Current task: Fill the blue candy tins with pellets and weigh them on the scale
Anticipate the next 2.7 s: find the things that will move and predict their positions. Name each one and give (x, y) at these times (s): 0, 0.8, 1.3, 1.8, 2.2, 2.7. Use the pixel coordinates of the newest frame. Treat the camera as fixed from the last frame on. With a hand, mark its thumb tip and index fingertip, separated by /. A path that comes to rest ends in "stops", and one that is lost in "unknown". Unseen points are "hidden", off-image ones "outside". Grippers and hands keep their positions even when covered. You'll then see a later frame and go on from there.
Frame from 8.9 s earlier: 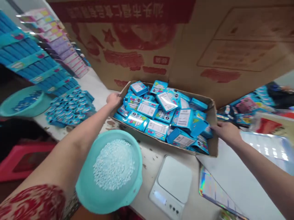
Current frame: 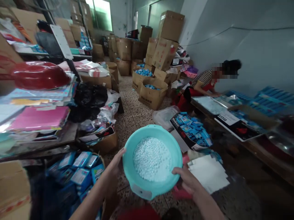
teal basin of pellets: (152, 161) (148, 100) (145, 81) (131, 69) (129, 62) (122, 57)
left hand: (128, 152)/(128, 149) (137, 103)/(136, 103) (136, 83)/(135, 84) (126, 69)/(126, 71) (124, 62)/(124, 64) (118, 58)/(118, 60)
right hand: (173, 172)/(169, 166) (159, 95)/(158, 96) (151, 78)/(150, 80) (138, 66)/(138, 67) (134, 61)/(135, 62) (125, 54)/(126, 56)

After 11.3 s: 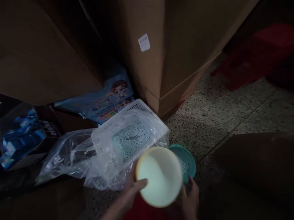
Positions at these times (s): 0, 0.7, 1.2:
yellow scoop bowl: (159, 177) (81, 152) (66, 151)
left hand: (144, 180)/(140, 160) (65, 162)/(71, 152) (31, 163)/(52, 148)
right hand: (182, 180)/(188, 176) (100, 166)/(107, 144) (104, 130)/(104, 131)

